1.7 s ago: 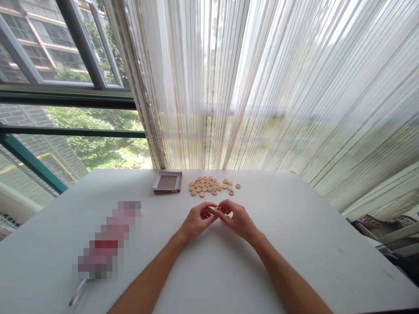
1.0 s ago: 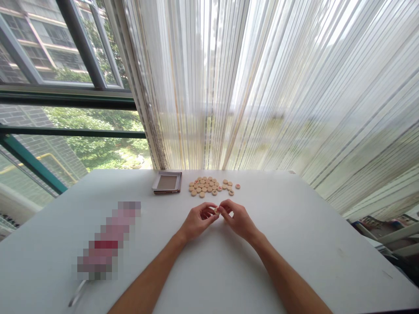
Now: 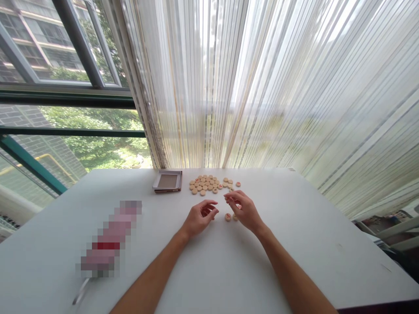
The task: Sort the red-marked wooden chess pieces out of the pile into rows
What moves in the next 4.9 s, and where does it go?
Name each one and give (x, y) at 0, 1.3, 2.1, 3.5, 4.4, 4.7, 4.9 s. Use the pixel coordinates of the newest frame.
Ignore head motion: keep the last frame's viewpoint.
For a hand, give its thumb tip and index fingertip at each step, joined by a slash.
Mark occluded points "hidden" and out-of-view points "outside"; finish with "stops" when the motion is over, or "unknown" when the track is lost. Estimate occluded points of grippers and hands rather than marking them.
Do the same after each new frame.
round wooden chess piece with red mark: (228, 199) (239, 190) (237, 195) (232, 205) stops
right hand: (230, 200)/(225, 198) (241, 190)/(237, 192) (237, 196)/(235, 196) (236, 197)/(234, 199) (233, 204)/(232, 204) stops

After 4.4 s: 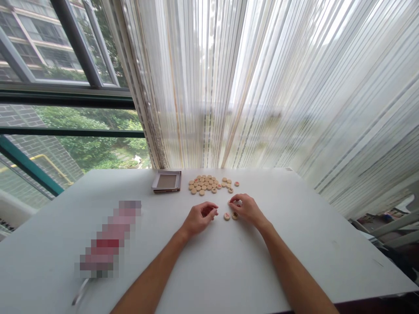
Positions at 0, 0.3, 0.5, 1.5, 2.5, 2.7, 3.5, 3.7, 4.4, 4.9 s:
right hand: (232, 203)/(231, 203) (232, 204)/(230, 203) (234, 203)/(232, 202) (233, 204)/(231, 204) (235, 200)/(232, 199) (242, 200)/(234, 198) (243, 201)/(231, 196) (241, 198)/(232, 192) (243, 200)/(232, 199) (242, 202)/(231, 202)

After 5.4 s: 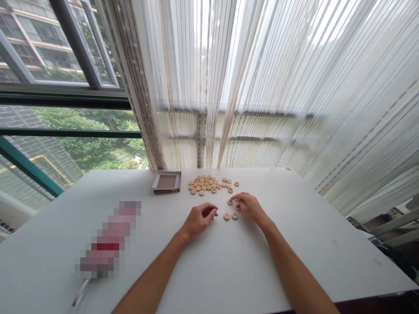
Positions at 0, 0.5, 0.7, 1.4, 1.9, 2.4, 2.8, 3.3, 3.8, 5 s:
round wooden chess piece: (223, 184) (223, 184) (223, 184) (223, 181) (222, 179) (220, 199) (215, 203) (212, 204) (211, 203) (215, 204)
left hand: (217, 210)/(218, 210) (212, 206)/(214, 209) (207, 203)/(209, 205) (207, 204)/(209, 207) (208, 204)/(210, 206) (213, 205)/(214, 200) (216, 207)/(215, 205) (213, 203)/(211, 203) (211, 202)/(212, 199) (215, 208)/(216, 202)
right hand: (241, 201)/(231, 200) (238, 195)/(233, 191) (236, 195)/(232, 189) (224, 185)/(222, 185) (223, 182)/(221, 180) (224, 200)/(219, 196) (217, 207)/(217, 206) (234, 196)/(229, 192) (230, 199)/(226, 196) (219, 208)/(215, 202)

